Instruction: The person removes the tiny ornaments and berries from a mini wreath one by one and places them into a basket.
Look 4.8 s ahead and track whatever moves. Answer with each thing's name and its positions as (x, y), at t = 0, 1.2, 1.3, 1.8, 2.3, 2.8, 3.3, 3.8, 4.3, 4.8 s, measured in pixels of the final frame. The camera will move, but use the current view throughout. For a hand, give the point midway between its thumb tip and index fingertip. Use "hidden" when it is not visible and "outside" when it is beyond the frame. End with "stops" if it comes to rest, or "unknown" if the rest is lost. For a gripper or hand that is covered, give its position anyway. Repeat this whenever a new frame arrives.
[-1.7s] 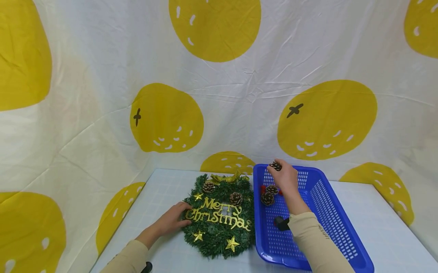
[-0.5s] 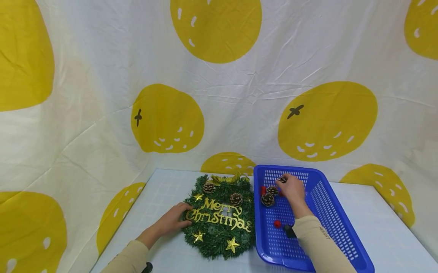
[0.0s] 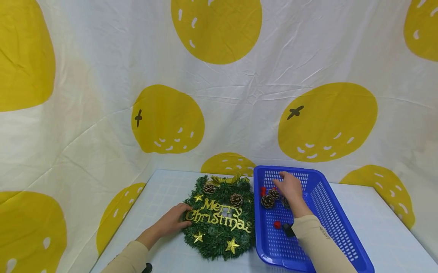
right hand: (278, 178) (243, 164) (239, 165) (224, 171) (215, 181) (208, 182) (206, 186) (209, 189) stops

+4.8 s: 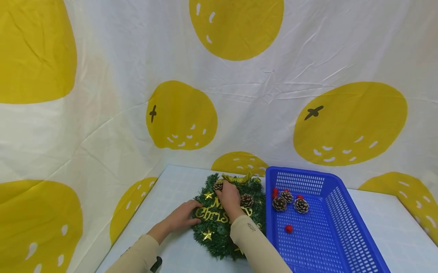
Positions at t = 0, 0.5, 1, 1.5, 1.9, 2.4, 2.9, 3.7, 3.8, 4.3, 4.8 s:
white-tipped brown pine cone: (219, 186) (221, 184) (225, 181) (229, 178) (233, 173) (239, 170) (263, 167) (284, 174) (286, 175) (291, 179) (291, 185)
right hand: (218, 188) (220, 185) (222, 182) (226, 177) (227, 173) (233, 168) (258, 166) (281, 172) (283, 173) (288, 179) (290, 186)

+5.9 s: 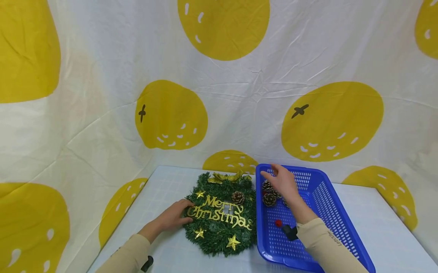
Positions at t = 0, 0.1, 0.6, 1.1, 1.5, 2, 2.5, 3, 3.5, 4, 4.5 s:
white-tipped brown pine cone: (237, 197) (237, 197) (237, 197) (237, 197) (237, 197) (237, 197) (236, 197) (236, 197) (236, 196) (232, 193) (230, 183)
right hand: (267, 169) (264, 167) (248, 156) (231, 168) (229, 182) (234, 191) (234, 193) (234, 194) (234, 194) (229, 191) (226, 179)

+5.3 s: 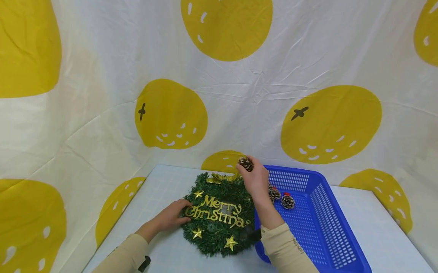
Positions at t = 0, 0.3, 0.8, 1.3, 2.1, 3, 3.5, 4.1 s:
white-tipped brown pine cone: (246, 164) (253, 161) (263, 160) (270, 164) (277, 172) (279, 178) (280, 181) (279, 184)
right hand: (241, 161) (248, 158) (260, 157) (266, 162) (275, 170) (279, 180) (279, 184) (278, 186)

